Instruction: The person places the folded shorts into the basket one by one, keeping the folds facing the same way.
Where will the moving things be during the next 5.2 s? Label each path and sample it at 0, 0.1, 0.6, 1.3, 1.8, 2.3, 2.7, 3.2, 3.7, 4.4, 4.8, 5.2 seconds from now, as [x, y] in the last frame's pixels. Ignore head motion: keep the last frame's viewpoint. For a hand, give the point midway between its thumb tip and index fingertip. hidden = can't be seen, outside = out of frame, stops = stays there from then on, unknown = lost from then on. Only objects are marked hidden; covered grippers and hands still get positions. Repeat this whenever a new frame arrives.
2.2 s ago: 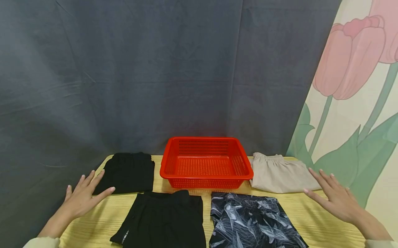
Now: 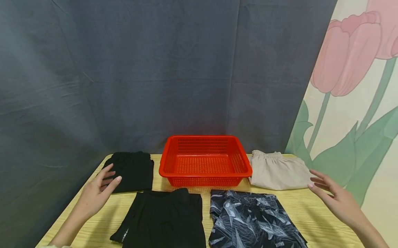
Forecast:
left hand: [121, 170] [122, 171] [127, 174] [140, 180] [148, 183] [156, 187] [161, 190] [167, 195] [170, 195] [179, 196] [183, 198] [187, 199]
right hand: [315, 178] [315, 179] [314, 182] [308, 187] [304, 191] [305, 194] [302, 199] [299, 204] [298, 208] [296, 212] stops

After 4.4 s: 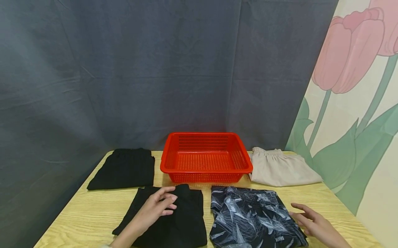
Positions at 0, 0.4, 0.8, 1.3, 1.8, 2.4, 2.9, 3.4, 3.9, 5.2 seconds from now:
left hand: [180, 192] [185, 194] [188, 194] [194, 195] [205, 198] [216, 201] [221, 204] [225, 203] [224, 201] [234, 206]
right hand: [296, 208] [295, 208] [294, 209] [295, 211] [292, 211] [293, 211] [293, 210] [294, 210] [293, 210] [287, 209]

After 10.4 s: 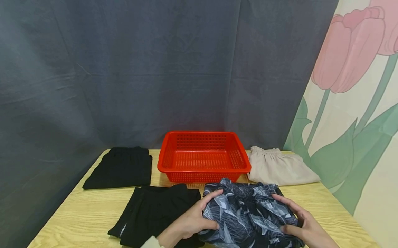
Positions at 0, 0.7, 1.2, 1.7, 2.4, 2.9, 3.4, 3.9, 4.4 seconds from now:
blue-gray leaf-patterned shorts: [248, 214] [247, 211] [246, 210] [244, 208] [237, 204] [233, 201] [224, 195] [219, 189] [215, 180]
left hand: [226, 209] [225, 206] [223, 205] [220, 203] [212, 199] [208, 195] [200, 190] [196, 184] [193, 175]
right hand: [280, 210] [281, 208] [279, 205] [277, 202] [271, 198] [267, 194] [259, 189] [255, 183] [250, 174]

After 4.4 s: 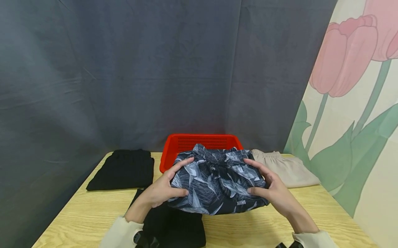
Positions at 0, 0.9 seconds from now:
blue-gray leaf-patterned shorts: [217, 180] [212, 167]
left hand: [195, 175] [191, 163]
right hand: [251, 174] [244, 163]

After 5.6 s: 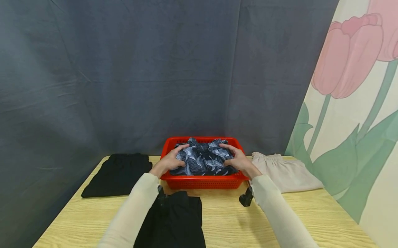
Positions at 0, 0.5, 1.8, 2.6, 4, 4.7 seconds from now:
blue-gray leaf-patterned shorts: [204, 158] [204, 161] [203, 166] stops
left hand: [192, 155] [192, 157] [191, 167] [190, 168] [188, 157] [189, 150]
right hand: [226, 154] [225, 157] [225, 165] [226, 168] [227, 158] [227, 150]

